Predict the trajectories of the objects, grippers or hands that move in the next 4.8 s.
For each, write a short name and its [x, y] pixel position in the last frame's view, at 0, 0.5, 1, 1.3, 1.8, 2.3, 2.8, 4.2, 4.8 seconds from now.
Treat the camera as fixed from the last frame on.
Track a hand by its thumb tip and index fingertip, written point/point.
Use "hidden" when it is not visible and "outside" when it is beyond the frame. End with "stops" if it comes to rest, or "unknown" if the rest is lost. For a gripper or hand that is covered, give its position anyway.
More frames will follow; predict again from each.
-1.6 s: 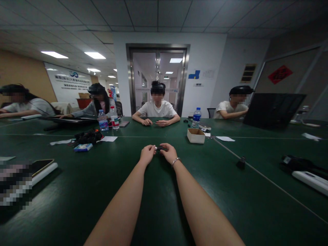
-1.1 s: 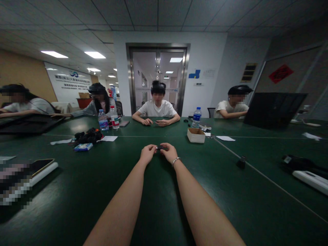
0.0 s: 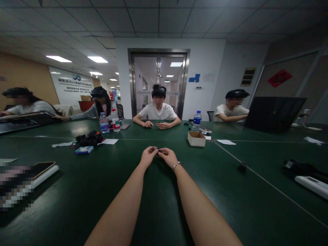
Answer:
black binder clip: [158, 150] [145, 149] [75, 159] [76, 159] [70, 160] [70, 160] hidden [72, 163] [72, 163]
black binder clip: [242, 167] [242, 167] [242, 167] [242, 167] [239, 164] [236, 161] [234, 158] [156, 155] [157, 156]
left hand: [157, 151]/[157, 149] [147, 152]/[146, 150] [82, 158]/[76, 159] [82, 158]/[76, 159] [77, 159]/[70, 161] [79, 160]/[64, 159] [85, 154]/[72, 145] [155, 154]/[154, 154] [155, 152]/[154, 155]
right hand: [158, 154]/[158, 151] [159, 157]/[159, 152] [160, 157]/[159, 154] [162, 154]/[161, 151] [213, 147]/[216, 144] unknown

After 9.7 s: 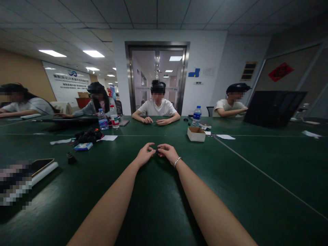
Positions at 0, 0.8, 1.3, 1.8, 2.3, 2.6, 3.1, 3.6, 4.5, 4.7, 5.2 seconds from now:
black binder clip: [157, 152] [157, 151] [158, 151] [157, 150] [157, 150] [157, 150] [156, 150] [158, 151] [240, 156] [262, 163] [262, 169]
left hand: [155, 149]/[154, 145] [155, 148]/[155, 146] [155, 150]/[155, 145] [155, 148]/[155, 151] [155, 149]/[156, 148] [155, 148]/[155, 150] [155, 147]/[155, 151] [156, 149]/[156, 152] [95, 153]/[95, 144] [78, 154]/[73, 144] [79, 156]/[77, 153]
right hand: [158, 150]/[158, 147] [158, 150]/[158, 147] [158, 150]/[158, 147] [158, 150]/[158, 147] [158, 150]/[159, 147] [159, 150]/[159, 147] [158, 150]/[159, 147] [156, 154]/[156, 151] [233, 158]/[235, 157] [252, 162]/[256, 162] [249, 158]/[251, 159]

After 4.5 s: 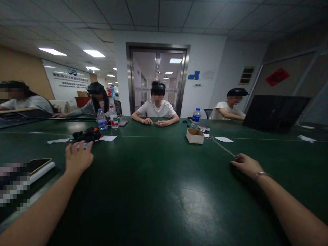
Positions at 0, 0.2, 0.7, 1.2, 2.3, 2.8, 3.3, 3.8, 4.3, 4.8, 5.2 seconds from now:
black binder clip: [238, 159] [259, 167] [259, 172] hidden [260, 185] stops
left hand: [94, 153]/[94, 144] [77, 154]/[72, 144] [78, 156]/[75, 153] [90, 153]/[89, 146] [157, 152]/[156, 150] [157, 152]/[156, 151] [156, 148]/[155, 152] [155, 147]/[155, 153] [157, 151]/[155, 149] stops
right hand: [231, 161]/[233, 160] [250, 165]/[254, 165] [247, 161]/[249, 162] [246, 161]/[245, 161] [157, 154]/[159, 150] [159, 156]/[158, 151] stops

